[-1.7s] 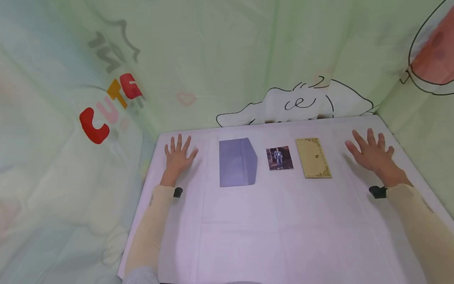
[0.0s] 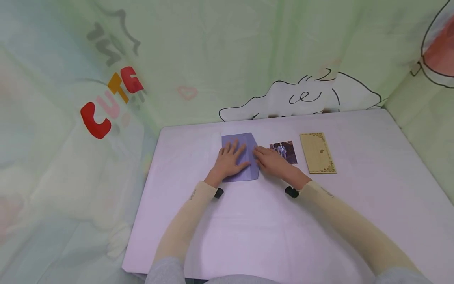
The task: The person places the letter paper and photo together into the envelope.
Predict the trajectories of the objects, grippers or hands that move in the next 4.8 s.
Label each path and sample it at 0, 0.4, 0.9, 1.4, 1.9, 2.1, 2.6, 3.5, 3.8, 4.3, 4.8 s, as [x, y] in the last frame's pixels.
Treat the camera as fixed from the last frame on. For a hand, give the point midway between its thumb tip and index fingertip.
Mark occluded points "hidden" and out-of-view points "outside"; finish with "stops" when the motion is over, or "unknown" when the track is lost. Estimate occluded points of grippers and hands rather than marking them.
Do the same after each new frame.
right hand: [266, 155] [263, 160] [263, 160] [263, 160] [263, 160] [263, 160] [267, 159] [301, 145] stops

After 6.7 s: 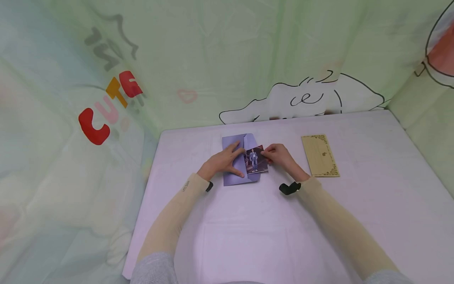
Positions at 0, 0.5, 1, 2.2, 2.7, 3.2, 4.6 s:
tan decorated letter paper: [321, 155] [321, 155] [321, 155] [321, 155] [321, 155] [319, 155] [293, 157]
right hand: [274, 154] [265, 156] [257, 158] [308, 150] [336, 153] [338, 151] [314, 150]

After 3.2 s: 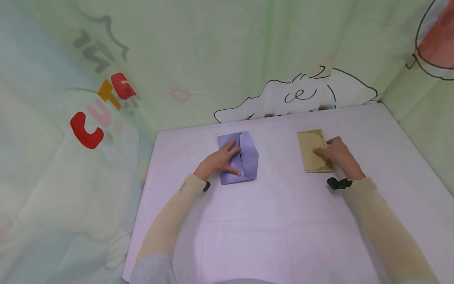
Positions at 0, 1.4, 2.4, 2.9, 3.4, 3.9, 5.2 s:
tan decorated letter paper: [314, 151] [289, 154] [260, 155] [255, 155] [253, 155] [252, 154] [243, 160]
right hand: [333, 146] [309, 147] [280, 149] [274, 148] [272, 148] [270, 147] [253, 153]

